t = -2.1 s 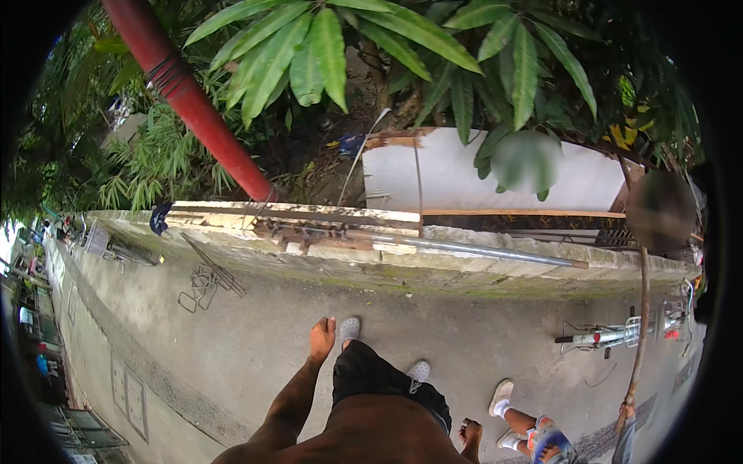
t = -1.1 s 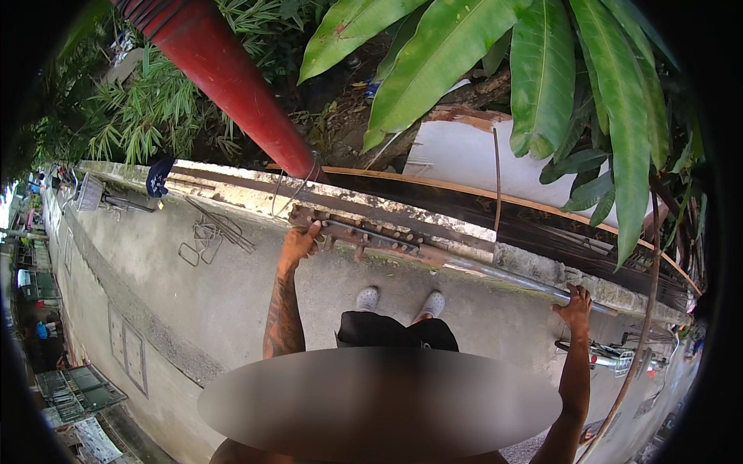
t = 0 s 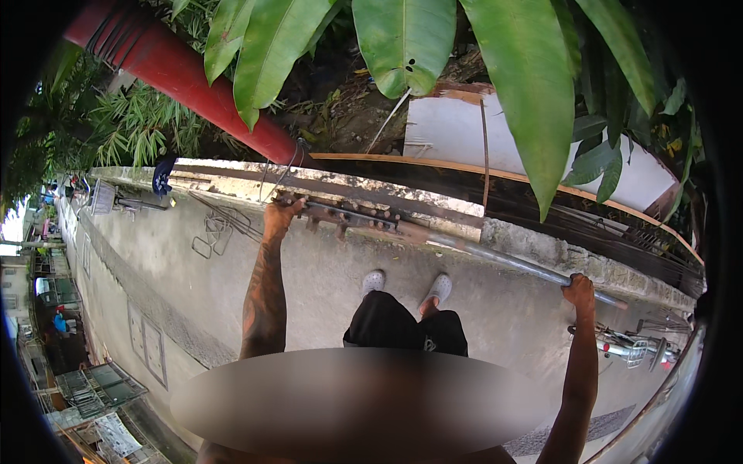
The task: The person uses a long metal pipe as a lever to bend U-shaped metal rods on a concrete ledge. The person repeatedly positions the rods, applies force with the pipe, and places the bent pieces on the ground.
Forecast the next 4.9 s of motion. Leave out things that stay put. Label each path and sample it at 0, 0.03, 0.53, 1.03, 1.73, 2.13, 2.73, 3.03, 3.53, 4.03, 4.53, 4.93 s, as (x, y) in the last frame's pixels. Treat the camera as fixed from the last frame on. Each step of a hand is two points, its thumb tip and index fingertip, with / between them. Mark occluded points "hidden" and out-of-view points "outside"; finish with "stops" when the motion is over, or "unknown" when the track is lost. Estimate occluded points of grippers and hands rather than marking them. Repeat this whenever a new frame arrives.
long metal pipe lever: (517, 263) (517, 263) (516, 261) (517, 261) (513, 258) (498, 316) (412, 365) (420, 372) (356, 353) (365, 350) (367, 352) (362, 349)
left hand: (304, 202)/(298, 206) (304, 200)/(298, 205) (482, 256)/(475, 235) (508, 271)/(499, 250) (501, 269)/(498, 258) (474, 318)/(477, 309) (399, 341)/(404, 337) (403, 360)/(409, 354) (354, 336)/(360, 337) (360, 341)/(362, 341) (344, 374)/(344, 371) (355, 352)/(354, 349)
right hand: (562, 288)/(572, 280) (562, 288)/(571, 279) (562, 288)/(568, 283) (558, 288)/(566, 284) (553, 285)/(561, 283) (514, 365)/(518, 366) (382, 448)/(391, 457) (384, 457)/(389, 460) (286, 416)/(283, 422) (302, 426)/(304, 434) (297, 447)/(299, 452) (301, 436)/(302, 440)

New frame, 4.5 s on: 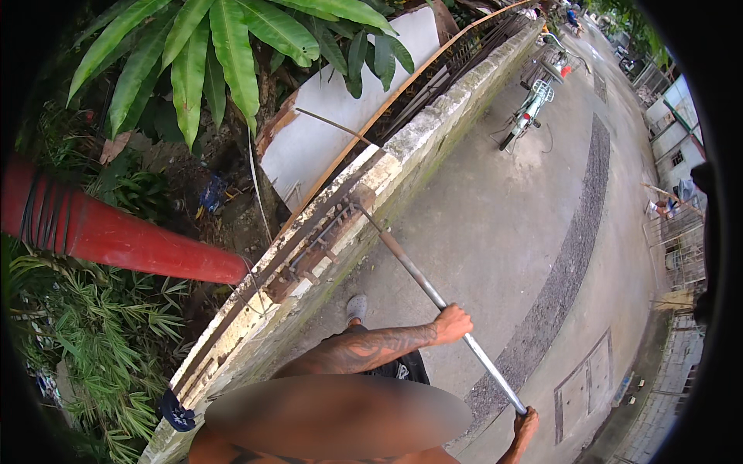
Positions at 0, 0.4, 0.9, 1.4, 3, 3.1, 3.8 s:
long metal pipe lever: (446, 311) (441, 311) (455, 299) (462, 297) (458, 270) (450, 270) (440, 132)
left hand: (459, 329)/(456, 329) (442, 307)/(439, 307) (447, 296)/(445, 292) (429, 290)/(432, 272) (335, 237)/(331, 256) (338, 233)/(327, 253) (344, 276)/(361, 284)
right hand: (518, 412)/(524, 412) (508, 402)/(512, 403) (532, 379)/(536, 382) (539, 380)/(547, 382) (543, 329)/(553, 327) (528, 319)/(538, 318) (500, 96)/(499, 88)

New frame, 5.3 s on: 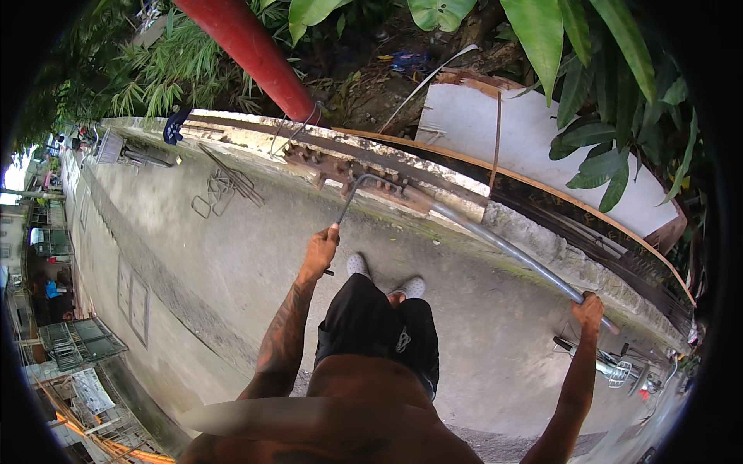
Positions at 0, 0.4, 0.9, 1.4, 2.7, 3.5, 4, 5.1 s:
long metal pipe lever: (519, 255) (514, 258) (466, 307) (371, 350) (349, 388) (470, 320) (458, 296) (518, 228)
bent steel rebar rod: (349, 201) (348, 197) (330, 212) (330, 212) (357, 211) (366, 200) (372, 192) (309, 210)
left hand: (335, 225)/(336, 245) (334, 227)/(337, 243) (476, 346)/(471, 336) (375, 358)/(375, 345) (354, 209)/(360, 228) (479, 292)/(465, 309) (318, 176)/(325, 154) (306, 174)/(307, 193)
right hand: (575, 299)/(586, 295) (572, 306)/(584, 302) (481, 390)/(484, 396) (345, 399)/(343, 408) outside (416, 390)/(416, 398) (534, 392)/(547, 397) (622, 265)/(627, 253)

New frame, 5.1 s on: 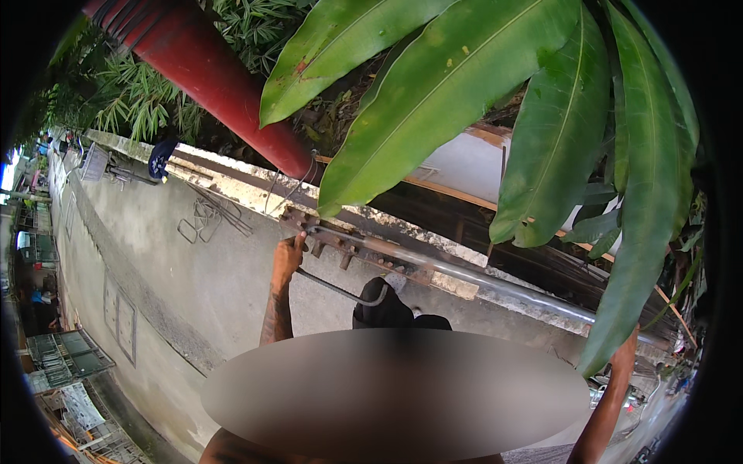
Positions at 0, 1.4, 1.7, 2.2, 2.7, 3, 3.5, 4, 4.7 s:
long metal pipe lever: (511, 291) (502, 298) (501, 297) (505, 294) (505, 297) (508, 298) (500, 300) (342, 394) (310, 423)
bent steel rebar rod: (308, 273) (311, 266) (310, 256) (329, 257) (333, 262) (331, 262) (335, 260) (357, 236) (376, 249)
left hand: (303, 232)/(304, 250) (299, 225)/(299, 238) (303, 220)/(301, 231) (329, 282)/(318, 267) (341, 292)/(322, 278) (341, 291)/(321, 278) (341, 288)/(320, 278) (352, 274)/(332, 254) (365, 283)/(361, 257)
right hand: (604, 331)/(610, 320) (550, 331)/(557, 326) (548, 331)/(556, 329) (548, 329)/(558, 325) (553, 333)/(560, 328) (554, 329)/(559, 328) (546, 340)/(556, 337) (327, 434)/(328, 441) (296, 441)/(299, 442)

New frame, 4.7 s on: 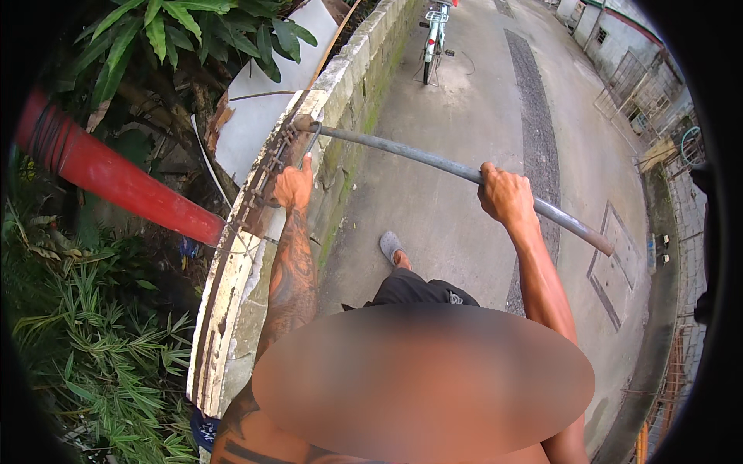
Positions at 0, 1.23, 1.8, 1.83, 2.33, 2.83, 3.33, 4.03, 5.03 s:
long metal pipe lever: (459, 171) (406, 182) (394, 190) (391, 193) (389, 214) (407, 171) (402, 160) (407, 99) (365, 103)
bent steel rebar rod: (290, 168) (290, 173) (290, 163) (289, 162) (290, 154) (286, 180) (289, 177) (281, 176) (287, 141)
left hand: (309, 159)/(295, 177) (300, 151)/(306, 169) (282, 153)/(299, 166) (282, 153)/(299, 166) (277, 146)/(292, 161) (305, 155)/(304, 174) (310, 171)/(301, 187) (306, 160)/(303, 184) (315, 124)/(321, 139)
right hand: (490, 181)/(492, 180) (494, 200)/(508, 196) (498, 188)/(504, 192) (499, 188)/(505, 192) (500, 189)/(505, 192) (486, 189)/(482, 191) (484, 182)/(477, 170) (492, 100)/(490, 80) (413, 83)/(422, 72)

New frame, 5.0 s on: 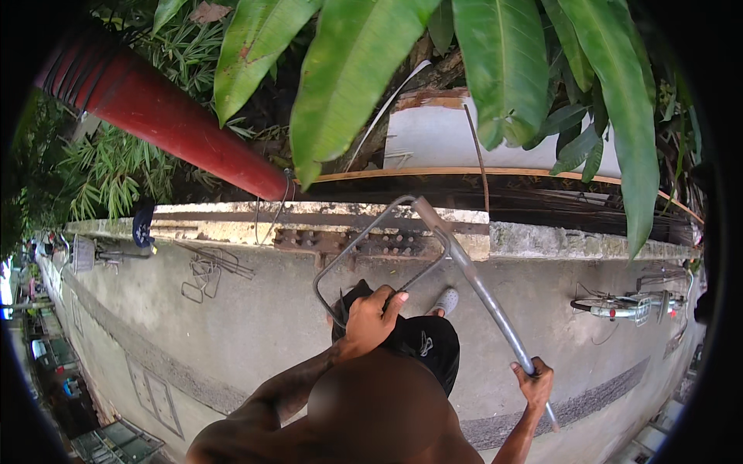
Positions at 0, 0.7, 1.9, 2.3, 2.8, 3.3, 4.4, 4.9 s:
long metal pipe lever: (491, 304) (603, 264) (530, 295) (528, 288) (529, 276) (534, 256) (507, 257) (525, 260)
bent steel rebar rod: (381, 260) (391, 299) (378, 293) (381, 296) (380, 298) (384, 297) (384, 293) (391, 294)
left hand: (406, 295)/(391, 302) (412, 295)/(409, 308) (406, 294)/(378, 290) (406, 301)/(354, 279) (405, 306)/(358, 276) (407, 304)/(365, 278) (412, 303)/(367, 277) (426, 300)/(364, 272)
right hand: (513, 365)/(528, 374) (651, 283)/(661, 273) (559, 322)/(570, 322) (560, 313)/(571, 311) (560, 295)/(571, 290) (559, 266)/(570, 263) (577, 290)/(584, 286) (587, 292)/(594, 287)

